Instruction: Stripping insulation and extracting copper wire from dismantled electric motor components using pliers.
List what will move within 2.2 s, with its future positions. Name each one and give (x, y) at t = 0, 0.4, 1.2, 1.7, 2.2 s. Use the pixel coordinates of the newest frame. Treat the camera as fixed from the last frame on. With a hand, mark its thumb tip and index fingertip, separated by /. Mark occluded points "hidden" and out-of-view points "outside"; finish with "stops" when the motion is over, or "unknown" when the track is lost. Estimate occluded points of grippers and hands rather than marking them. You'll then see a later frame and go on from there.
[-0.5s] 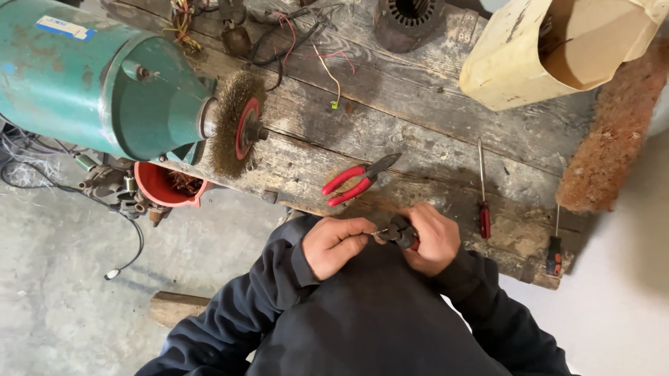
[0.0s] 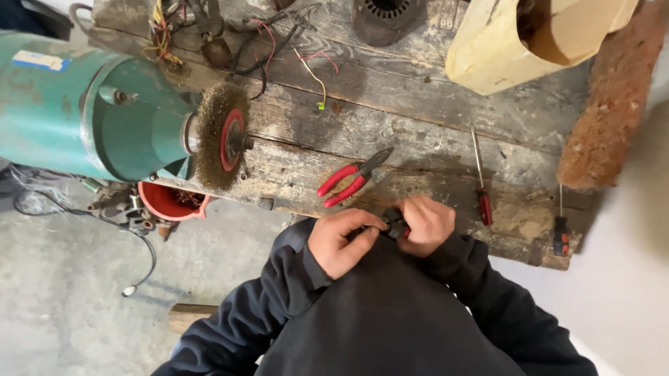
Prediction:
black and red pliers: (396, 223) (439, 197) (461, 208) stops
short thin copper wire: (385, 225) (386, 163) (388, 199) (387, 213) (394, 231)
left hand: (376, 233)/(381, 224) (380, 176)/(384, 167) (374, 205)/(385, 193) (372, 218)/(382, 206) (384, 234)/(380, 230)
right hand: (401, 224)/(396, 206) (436, 210)/(440, 185) (395, 205)/(404, 196) (391, 220)/(396, 214) (396, 242)/(405, 235)

